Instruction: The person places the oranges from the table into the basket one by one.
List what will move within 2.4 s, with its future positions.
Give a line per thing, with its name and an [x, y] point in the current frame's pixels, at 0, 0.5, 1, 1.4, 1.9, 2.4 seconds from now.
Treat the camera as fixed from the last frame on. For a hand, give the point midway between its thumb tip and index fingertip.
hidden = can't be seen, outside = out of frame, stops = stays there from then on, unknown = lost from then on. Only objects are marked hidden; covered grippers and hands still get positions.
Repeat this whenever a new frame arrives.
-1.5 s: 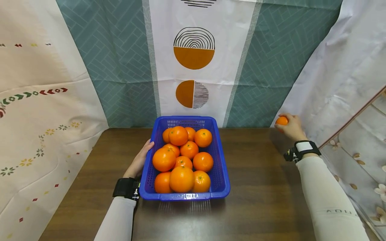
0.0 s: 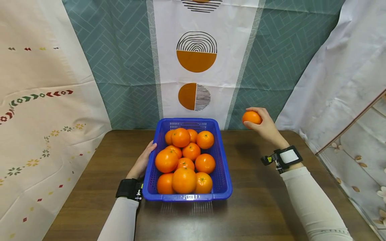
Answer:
orange: [252, 119] [234, 119] [209, 124] [197, 137] [189, 148] [189, 152]
right hand: [244, 116] [226, 116] [201, 123] [187, 137] [180, 149] [180, 153]

